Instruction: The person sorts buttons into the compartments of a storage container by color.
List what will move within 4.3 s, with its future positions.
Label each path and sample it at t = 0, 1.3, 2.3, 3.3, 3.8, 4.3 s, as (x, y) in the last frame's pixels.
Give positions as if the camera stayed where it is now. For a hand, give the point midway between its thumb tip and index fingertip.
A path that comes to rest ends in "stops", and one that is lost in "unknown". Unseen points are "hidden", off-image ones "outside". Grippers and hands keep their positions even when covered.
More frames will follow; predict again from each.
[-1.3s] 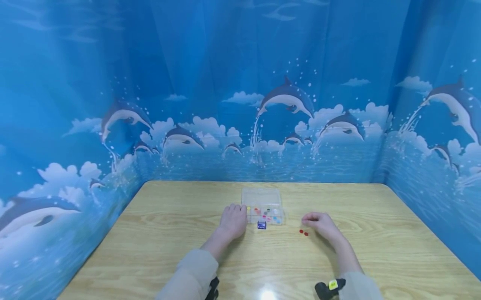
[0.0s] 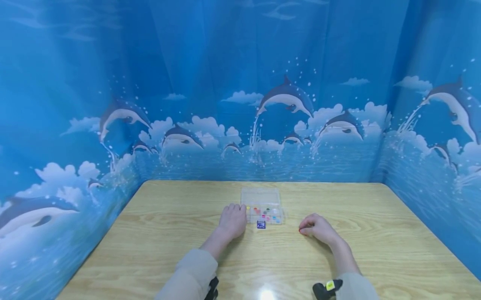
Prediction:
red button: (300, 231) (299, 225) (290, 216) (273, 211) (264, 210) (261, 209)
right hand: (300, 230) (300, 225) (291, 216) (273, 211) (266, 210) (262, 210)

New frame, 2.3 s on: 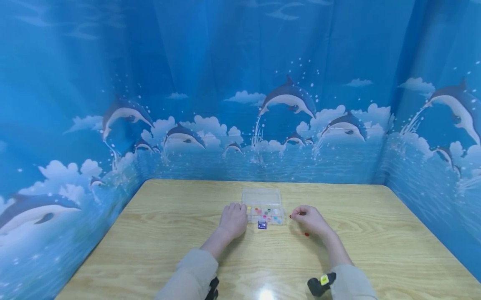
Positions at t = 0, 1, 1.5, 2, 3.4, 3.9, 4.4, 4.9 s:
red button: (291, 217) (274, 211) (266, 210) (263, 209) hidden hidden hidden hidden
right hand: (292, 217) (275, 212) (267, 211) (263, 210) (281, 205) (299, 207) (307, 217) (308, 226)

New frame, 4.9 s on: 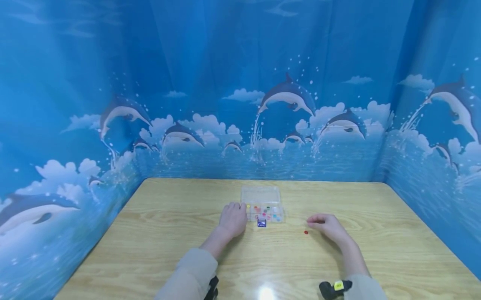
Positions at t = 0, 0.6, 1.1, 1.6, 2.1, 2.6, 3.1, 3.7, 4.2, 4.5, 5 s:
red button: (306, 232) (306, 232) (305, 232) (305, 232) (305, 225) (298, 217) (291, 213) (282, 210) (273, 207) (269, 206) (263, 207)
right hand: (307, 224) (306, 231) (305, 232) (307, 233) (306, 226) (299, 218) (291, 213) (283, 210) (275, 207) (270, 206) (263, 208)

